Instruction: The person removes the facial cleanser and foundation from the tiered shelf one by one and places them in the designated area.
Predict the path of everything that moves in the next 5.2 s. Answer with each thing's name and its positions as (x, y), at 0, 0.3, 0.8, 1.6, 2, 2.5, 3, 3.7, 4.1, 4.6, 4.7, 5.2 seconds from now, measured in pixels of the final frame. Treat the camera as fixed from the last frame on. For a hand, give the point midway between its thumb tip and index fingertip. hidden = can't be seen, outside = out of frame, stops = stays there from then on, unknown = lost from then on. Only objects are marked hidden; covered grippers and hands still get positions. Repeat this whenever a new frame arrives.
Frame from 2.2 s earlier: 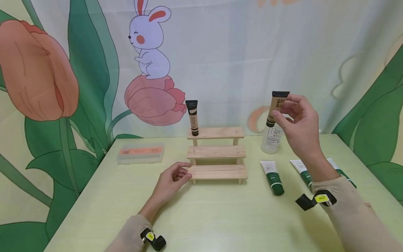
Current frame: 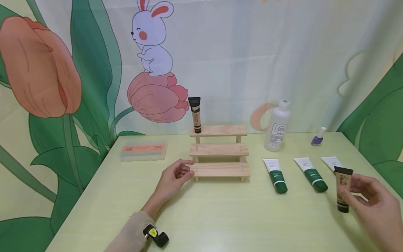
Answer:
dark tan foundation tube with black cap: (343, 189) (343, 205) (335, 219) stops
right hand: (330, 178) (331, 189) (322, 200) (325, 200) (333, 182) (301, 141) (260, 118) (226, 111) (210, 111) (199, 115) stops

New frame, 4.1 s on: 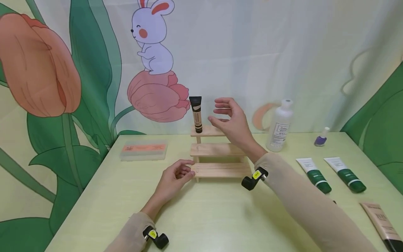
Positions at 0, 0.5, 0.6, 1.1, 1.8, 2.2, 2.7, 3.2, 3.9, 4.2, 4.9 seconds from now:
slim black and beige foundation tube with striped cap: (197, 115) (197, 114) (197, 114) (199, 113) (226, 105) (253, 102) (283, 104) (301, 110) (314, 128) (315, 143) (311, 178)
right hand: (211, 111) (200, 114) (198, 115) (198, 113) (223, 105) (248, 103) (276, 104) (292, 110) (305, 128) (307, 139) (301, 170)

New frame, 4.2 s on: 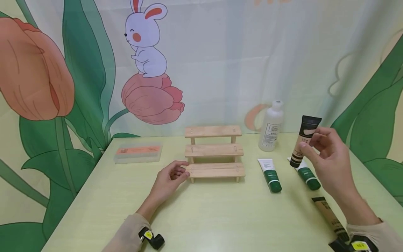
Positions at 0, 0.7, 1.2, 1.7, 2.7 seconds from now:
slim black and beige foundation tube with striped cap: (303, 141) (301, 175) (296, 196) (290, 210) hidden
right hand: (295, 138) (291, 168) (287, 184) (280, 192) unknown

